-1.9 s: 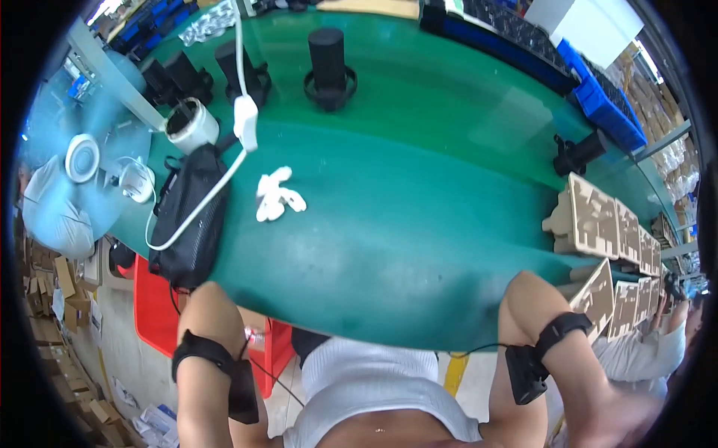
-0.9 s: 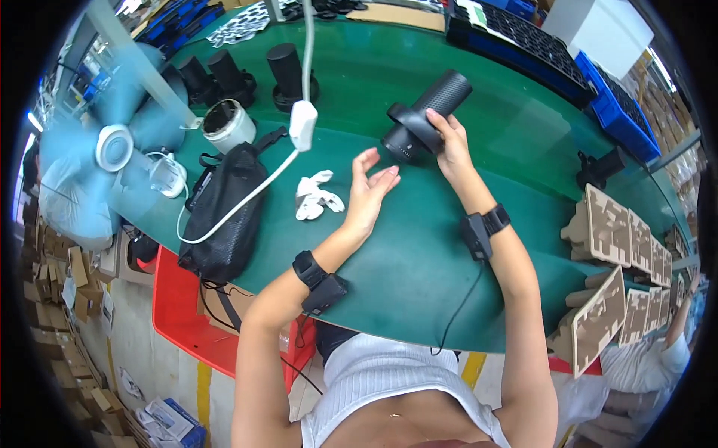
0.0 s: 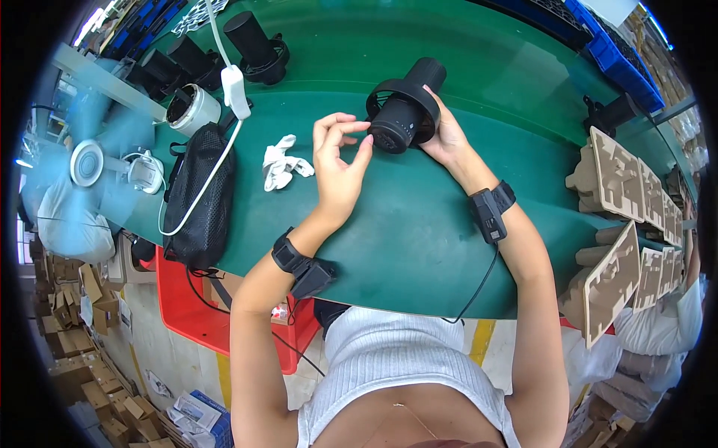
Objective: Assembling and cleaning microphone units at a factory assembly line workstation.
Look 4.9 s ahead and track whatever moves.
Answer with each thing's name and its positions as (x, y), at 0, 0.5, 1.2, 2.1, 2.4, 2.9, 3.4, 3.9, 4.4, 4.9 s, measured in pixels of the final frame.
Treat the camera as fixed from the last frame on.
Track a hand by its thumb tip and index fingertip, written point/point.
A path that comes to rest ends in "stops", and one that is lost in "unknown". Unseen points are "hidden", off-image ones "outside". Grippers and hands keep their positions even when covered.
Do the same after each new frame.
black microphone with shock mount: (406, 106) (406, 102) (403, 107) (385, 115) (391, 112) (400, 114) (401, 109) (483, 41) (504, 57) (504, 57)
black microphone with shock mount: (256, 47) (256, 47) (256, 47) (256, 47) (256, 47) (256, 47) (256, 47) (256, 47) (256, 47) (318, 40)
left hand: (365, 138)/(365, 124) (370, 135)/(363, 132) (397, 159)/(393, 113) (376, 126)/(358, 127) (392, 142)/(368, 115) (399, 151)/(367, 122) (389, 140)/(368, 142) (386, 151)/(386, 147) (397, 156)/(393, 151) (335, 128)/(366, 155)
right hand: (427, 85)/(406, 88) (439, 81)/(412, 82) (437, 83)/(403, 87) (432, 92)/(410, 96) (435, 89)/(416, 92) (446, 84)/(413, 90) (443, 87)/(412, 91) (476, 36)/(512, 20) (514, 48)/(568, 45) (307, 52)/(340, 10)

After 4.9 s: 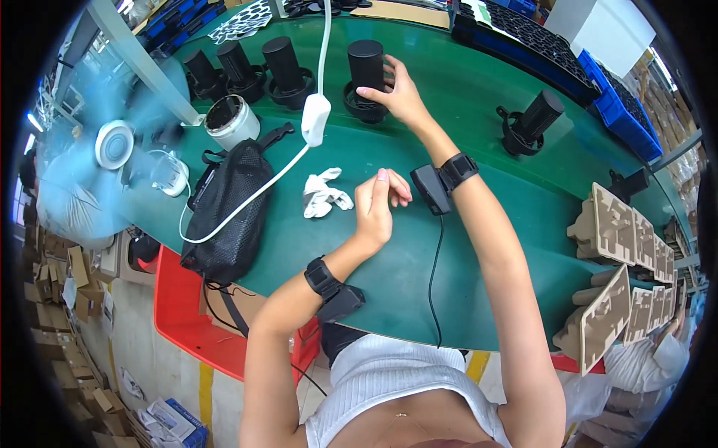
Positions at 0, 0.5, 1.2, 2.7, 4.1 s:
black microphone with shock mount: (367, 81) (445, 141) (467, 170) (449, 165) (452, 161)
left hand: (380, 168)/(403, 196) (410, 181)/(406, 149) (433, 219)/(444, 183) (433, 196)/(409, 174) (412, 173)/(424, 214)
right hand: (355, 90)/(386, 54) (467, 111)/(443, 118) (484, 141)/(451, 142) (477, 143)/(448, 147) (468, 144)/(453, 144)

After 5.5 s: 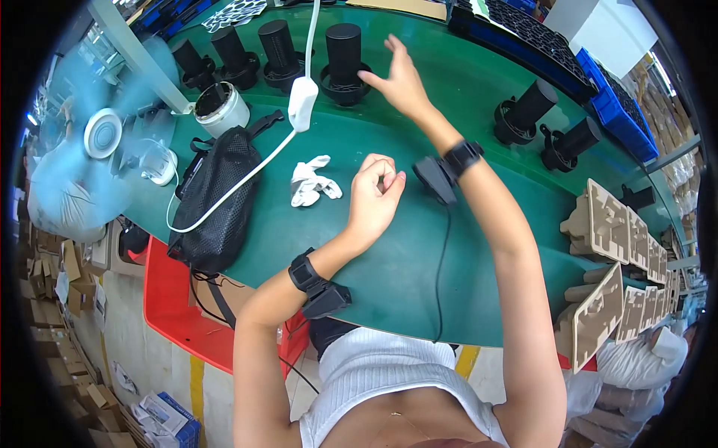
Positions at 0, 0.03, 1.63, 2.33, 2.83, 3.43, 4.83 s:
black microphone with shock mount: (344, 65) (344, 65) (443, 154) (443, 153) (429, 148) (434, 155) (427, 154)
left hand: (401, 177)/(386, 186) (400, 176)/(384, 186) (417, 200)/(436, 171) (419, 198)/(429, 162) (423, 183)/(392, 147) (406, 166)/(397, 160) (428, 183)/(400, 169)
right hand: (359, 74)/(395, 35) (347, 70)/(391, 27) (467, 131)/(439, 130) (470, 127)/(434, 128) (454, 137)/(435, 136) (465, 130)/(436, 132) (464, 132)/(435, 132)

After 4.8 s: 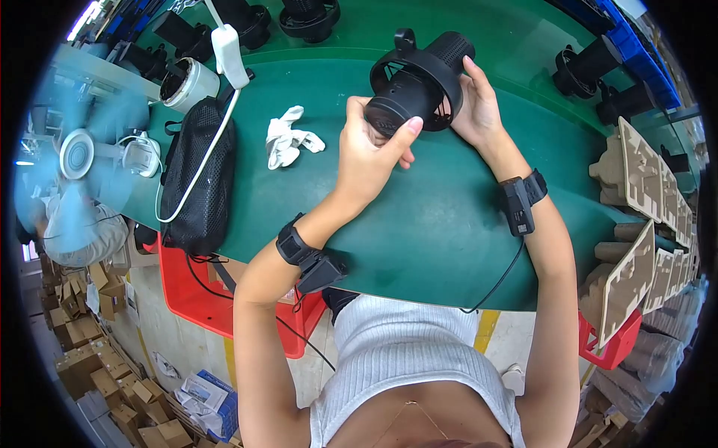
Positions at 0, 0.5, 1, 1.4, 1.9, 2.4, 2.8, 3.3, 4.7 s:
black microphone with shock mount: (418, 85) (430, 91) (436, 94) (432, 90) (428, 85) (434, 81) (511, 16) (568, 47) (568, 47)
black microphone with shock mount: (309, 16) (309, 16) (309, 16) (309, 16) (309, 16) (309, 16) (309, 16) (309, 16) (438, 84)
left hand: (422, 121)/(388, 108) (405, 106)/(409, 126) (381, 97)/(419, 150) (376, 95)/(426, 150) (410, 123)/(384, 82) (431, 140)/(402, 75) (402, 118)/(395, 88) (399, 120)/(395, 98) (418, 150)/(412, 100)
right hand: (465, 56)/(429, 60) (475, 51)/(442, 52) (476, 53)/(444, 54) (470, 55)/(438, 55) (469, 54)/(436, 55) (463, 58)/(438, 61) (494, 11)/(533, 5) outside (459, 52)/(419, 60)

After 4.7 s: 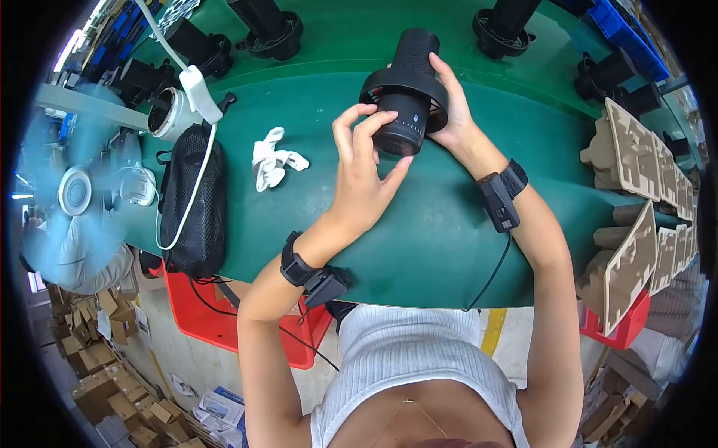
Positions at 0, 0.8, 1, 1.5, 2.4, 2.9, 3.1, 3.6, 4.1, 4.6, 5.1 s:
black microphone with shock mount: (407, 94) (406, 98) (406, 98) (403, 95) (399, 90) (399, 89) (400, 89) (402, 85) (486, 10) (493, 16) (509, 21)
left hand: (401, 158)/(388, 110) (408, 162)/(395, 118) (408, 166)/(386, 119) (413, 153)/(363, 104) (368, 117)/(373, 119) (348, 114)/(390, 126) (351, 116)/(391, 128) (356, 124)/(359, 110) (377, 130)/(370, 124) (385, 130)/(377, 127) (365, 127)/(355, 126)
right hand: (434, 53)/(395, 66) (434, 53)/(388, 67) (437, 55)/(391, 71) (443, 53)/(402, 62) (440, 54)/(405, 62) (437, 54)/(404, 59) (433, 57)/(402, 61) (426, 57)/(406, 61) (473, 3)/outside (484, 7)/outside (405, 5)/outside

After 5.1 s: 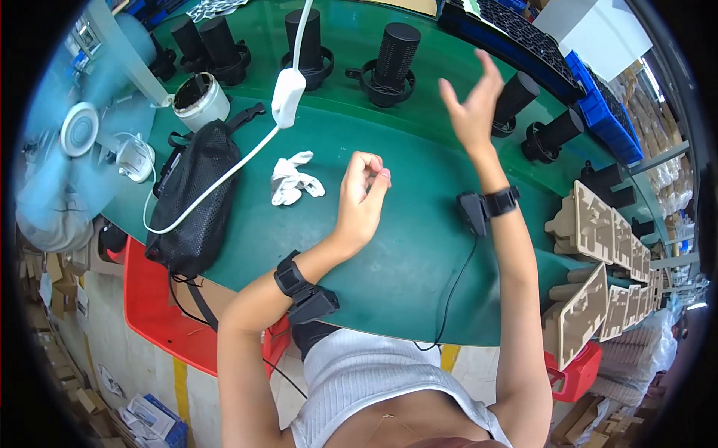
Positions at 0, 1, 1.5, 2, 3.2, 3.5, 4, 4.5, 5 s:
black microphone with shock mount: (392, 66) (434, 155) (439, 159) (435, 158) (437, 157) (431, 153) (430, 154) stops
left hand: (387, 173)/(380, 170) (402, 197)/(422, 161) (407, 202)/(423, 164) (422, 205)/(408, 152) (418, 198)/(397, 150) (406, 179)/(376, 152) (412, 192)/(389, 140) (417, 202)/(397, 152) (417, 198)/(389, 155)
right hand: (443, 81)/(484, 52) (446, 132)/(413, 134) (451, 133)/(416, 134) stops

